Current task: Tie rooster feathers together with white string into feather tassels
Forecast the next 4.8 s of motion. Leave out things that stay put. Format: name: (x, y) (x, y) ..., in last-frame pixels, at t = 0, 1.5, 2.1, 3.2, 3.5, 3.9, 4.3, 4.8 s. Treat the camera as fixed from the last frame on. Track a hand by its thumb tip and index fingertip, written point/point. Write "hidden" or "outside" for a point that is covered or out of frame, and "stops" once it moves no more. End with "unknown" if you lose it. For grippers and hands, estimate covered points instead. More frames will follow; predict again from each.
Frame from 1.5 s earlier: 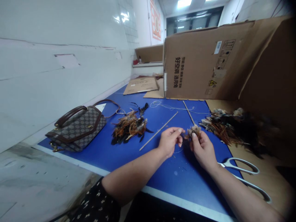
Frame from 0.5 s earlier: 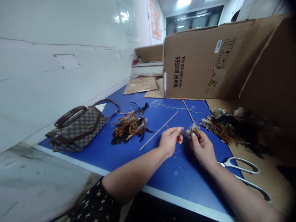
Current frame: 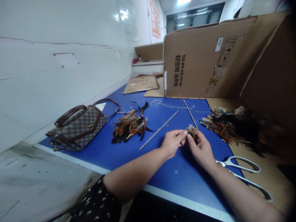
thick bunch of rooster feathers: (192, 132) (203, 130) (201, 134) (196, 136) (201, 130) (200, 134) (202, 133) (198, 134)
small brown feather tassel: (185, 136) (187, 137) (186, 138) (185, 144) (186, 137) stops
right hand: (187, 135)/(188, 136) (197, 132)/(194, 130) (191, 134)/(191, 135) (189, 139)/(186, 134) (194, 135)/(193, 130) (191, 134)/(192, 134) (193, 132)/(194, 131) (190, 134)/(189, 133)

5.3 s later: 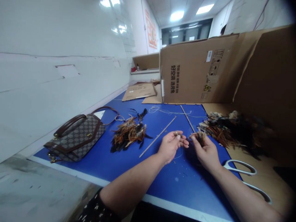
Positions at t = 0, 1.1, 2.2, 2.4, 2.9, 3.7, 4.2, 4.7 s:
thick bunch of rooster feathers: (200, 138) (194, 138) (192, 137) (191, 137) (196, 136) (193, 138) (196, 134) (192, 137)
small brown feather tassel: (179, 138) (181, 138) (184, 139) (183, 138) (184, 138) (183, 137) (184, 144) (183, 141)
left hand: (183, 136)/(182, 133) (184, 135)/(184, 138) (188, 138)/(189, 142) (182, 134)/(186, 136) (183, 134)/(186, 135) (186, 137)/(186, 135) (186, 136)/(185, 137) (187, 138)/(187, 145)
right hand: (193, 137)/(192, 136) (188, 140)/(186, 139) (187, 139)/(185, 138) (186, 140)/(184, 140) (190, 140)/(186, 135) (188, 140)/(185, 139) (194, 136)/(188, 137) (187, 139)/(188, 141)

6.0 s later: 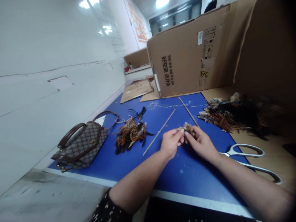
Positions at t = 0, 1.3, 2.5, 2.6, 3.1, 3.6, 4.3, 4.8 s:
small brown feather tassel: (181, 133) (182, 132) (182, 133) (183, 132) (182, 133) (175, 126) (182, 132) (189, 146)
left hand: (184, 130)/(185, 137) (185, 129)/(184, 135) (186, 130)/(187, 138) (185, 129)/(187, 135) (186, 131)/(186, 140) (173, 121)/(174, 122) (184, 128)/(186, 127) (194, 140)/(191, 147)

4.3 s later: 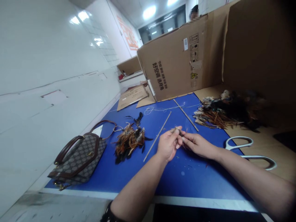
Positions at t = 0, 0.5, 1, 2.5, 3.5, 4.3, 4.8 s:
small brown feather tassel: (178, 133) (186, 147) (184, 145) (185, 144) (165, 126) (162, 131) (179, 137)
left hand: (179, 129)/(182, 128) (190, 140)/(188, 147) (184, 134)/(184, 143) (186, 135)/(186, 141) (158, 121)/(158, 124) (160, 122)/(161, 123) (181, 135)/(183, 136)
right hand: (181, 139)/(180, 146) (187, 137)/(180, 133) (186, 134)/(180, 128) (187, 133)/(180, 130) (186, 131)/(187, 138) (183, 138)/(181, 140) (182, 138)/(183, 140)

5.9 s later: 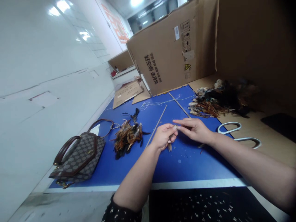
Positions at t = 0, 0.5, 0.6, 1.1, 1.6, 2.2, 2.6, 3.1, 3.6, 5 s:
small brown feather tassel: (172, 137) (173, 139) (172, 138) (171, 136) (173, 137) (176, 134) (175, 138) (170, 134) (181, 135) (181, 134)
left hand: (179, 127)/(176, 131) (181, 129)/(179, 134) (179, 127)/(178, 131) (177, 125)/(177, 130) (176, 128)/(178, 132) (181, 132)/(178, 137) (183, 132)/(183, 135) (173, 121)/(175, 126) (182, 135)/(183, 139) (182, 134)/(184, 137)
right hand: (179, 128)/(173, 124) (180, 126)/(177, 127) (180, 125)/(175, 123) (179, 127)/(172, 124) (180, 125)/(176, 119) (182, 130)/(184, 133) (181, 124)/(184, 128) (181, 125)/(180, 125) (180, 129)/(183, 133) (181, 130)/(185, 133)

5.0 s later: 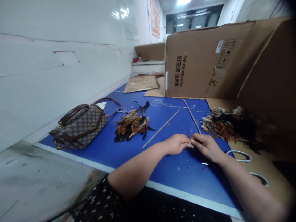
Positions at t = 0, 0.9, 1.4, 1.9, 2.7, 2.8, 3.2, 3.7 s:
small brown feather tassel: (190, 144) (185, 136) (190, 139) (185, 137) (182, 139) (182, 139) (184, 142) (182, 146)
left hand: (192, 145)/(192, 148) (185, 132)/(186, 135) (193, 140)/(192, 143) (187, 133)/(186, 136) (188, 129)/(188, 132) (188, 129)/(188, 133) (193, 136)/(191, 135) (195, 139)/(191, 140)
right hand: (192, 140)/(194, 145) (186, 139)/(186, 143) (192, 137)/(193, 143) (186, 140)/(186, 145) (185, 141)/(183, 140) (186, 140)/(184, 142) (196, 132)/(196, 137) (198, 131)/(196, 133)

